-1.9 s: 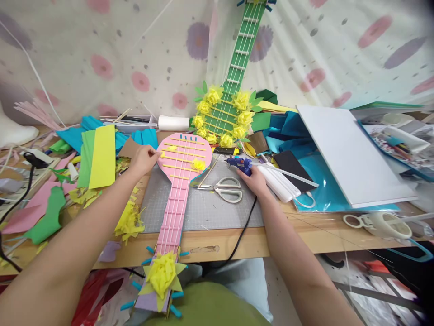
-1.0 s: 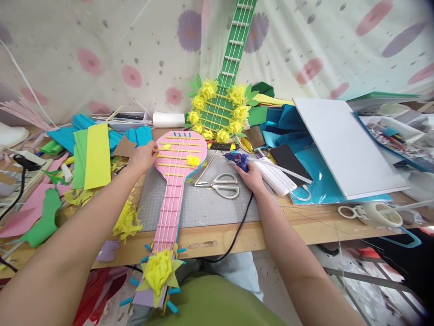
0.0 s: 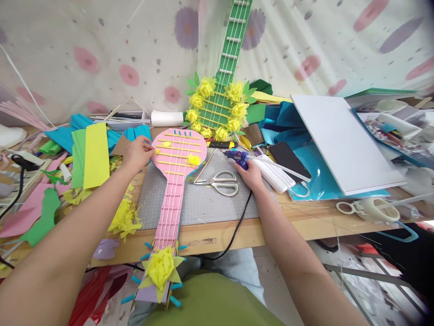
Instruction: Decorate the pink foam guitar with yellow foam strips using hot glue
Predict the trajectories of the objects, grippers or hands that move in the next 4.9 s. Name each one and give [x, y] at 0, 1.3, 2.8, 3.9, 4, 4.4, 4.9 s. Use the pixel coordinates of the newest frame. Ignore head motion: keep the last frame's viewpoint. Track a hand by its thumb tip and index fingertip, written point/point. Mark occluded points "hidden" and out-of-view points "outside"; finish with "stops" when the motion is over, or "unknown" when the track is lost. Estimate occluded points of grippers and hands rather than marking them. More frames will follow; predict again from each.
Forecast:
blue hot glue gun: [239, 158] [213, 161] [213, 160] [242, 159] stops
small yellow foam piece: [157, 151] [181, 164] [182, 163] [178, 163] [179, 164] [182, 164] [186, 164]
left hand: [155, 152]/[150, 144] [181, 163]/[168, 158] [183, 162]/[170, 157] [179, 163]/[168, 159] [180, 164]/[169, 159] [183, 166]/[171, 159] [186, 168]/[175, 158]
right hand: [234, 162]/[240, 168] [205, 169]/[207, 165] [204, 168]/[205, 164] [240, 170]/[249, 164] [241, 173]/[250, 170] [210, 168]/[212, 169] [213, 166]/[213, 166]

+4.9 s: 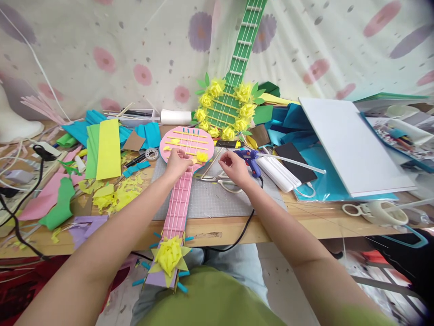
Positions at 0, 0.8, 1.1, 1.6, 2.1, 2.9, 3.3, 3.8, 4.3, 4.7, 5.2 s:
small yellow foam piece: [194, 159] [196, 163] [197, 162] [196, 160] [197, 159] [205, 155] [207, 153] [200, 154] [202, 155] stops
left hand: [194, 164]/[185, 153] [194, 165]/[191, 161] [195, 163]/[190, 160] [195, 163]/[191, 158] [197, 162]/[194, 157] [210, 152]/[202, 151] [210, 155]/[199, 151] [200, 160]/[201, 153] [203, 159]/[206, 154] stops
right hand: [220, 162]/[220, 163] [229, 165]/[229, 166] [228, 165]/[229, 166] [228, 166]/[228, 167] [228, 167]/[228, 168] [210, 153]/[211, 153] [209, 155]/[213, 155] [222, 162]/[226, 162] [215, 169]/[217, 169] [207, 165]/[210, 165] [203, 164]/[206, 164]

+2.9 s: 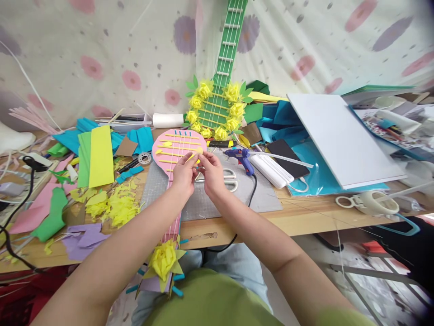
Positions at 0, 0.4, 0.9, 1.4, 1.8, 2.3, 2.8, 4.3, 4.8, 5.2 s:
thin wooden stick: [204, 165] [204, 165] [204, 165] [204, 165] [204, 165] [204, 165] [204, 165] [202, 171] [228, 157] [238, 156]
left hand: [201, 154]/[193, 153] [200, 157]/[190, 153] [192, 162]/[193, 155] [196, 161]/[199, 156] [196, 159]/[198, 157] [196, 158]/[198, 156] [196, 159]/[198, 156] [196, 164]/[200, 158] [196, 163]/[196, 162] [197, 162]/[194, 164]
right hand: [200, 154]/[202, 154] [200, 156]/[204, 157] [214, 162]/[217, 162] [207, 170]/[210, 170] [199, 166]/[202, 166] [195, 166]/[199, 166] [194, 165]/[198, 164] [208, 166]/[204, 165] [221, 159]/[219, 159] [235, 152]/[237, 156]

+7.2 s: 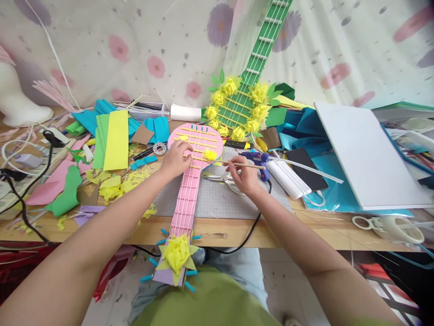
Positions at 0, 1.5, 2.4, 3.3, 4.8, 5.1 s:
thin wooden stick: [237, 164] [222, 161] [261, 162] [227, 159] [225, 167] [225, 167]
small yellow foam piece: hidden hidden [174, 146] [175, 144] hidden [183, 145]
left hand: [188, 155]/[192, 153] [185, 156]/[189, 155] [168, 140]/[169, 144] [175, 142]/[167, 142] unknown
right hand: [229, 164]/[229, 164] [219, 161]/[220, 161] [245, 153]/[239, 150] [229, 164]/[228, 162] [250, 163]/[254, 168] [256, 158]/[255, 163]

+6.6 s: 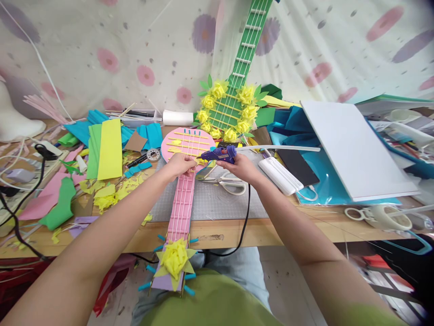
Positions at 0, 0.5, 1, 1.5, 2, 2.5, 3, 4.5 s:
blue hot glue gun: [222, 156] [224, 157] [251, 156] [250, 159] stops
small yellow foam piece: [197, 160] [197, 160] [188, 156] [187, 155] [190, 159] [193, 160] [189, 158] [199, 159]
left hand: [198, 164]/[197, 167] [196, 165]/[196, 167] [193, 159]/[190, 159] [192, 160]/[188, 158] [194, 162]/[190, 162] [192, 162]/[190, 162] [189, 163]/[186, 164] [197, 164]/[195, 162]
right hand: [216, 162]/[219, 163] [218, 164]/[218, 160] [243, 158]/[247, 163] [245, 168]/[254, 162] [224, 168]/[223, 168] [200, 164]/[195, 159] [195, 158]/[189, 154] [203, 157]/[196, 156]

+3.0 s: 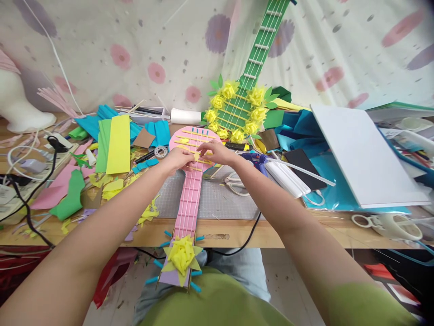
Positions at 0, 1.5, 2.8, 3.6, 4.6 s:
thin wooden stick: [215, 171] [215, 171] [215, 171] [218, 172] [227, 178]
small yellow foam piece: [197, 157] [207, 157] [209, 158] stops
left hand: [197, 161]/[195, 162] [204, 163]/[202, 160] [208, 158]/[202, 157] stops
right hand: [203, 157]/[196, 153] [211, 157]/[203, 154] [213, 156]/[206, 154] [226, 167]/[220, 167] [218, 174]/[214, 174]

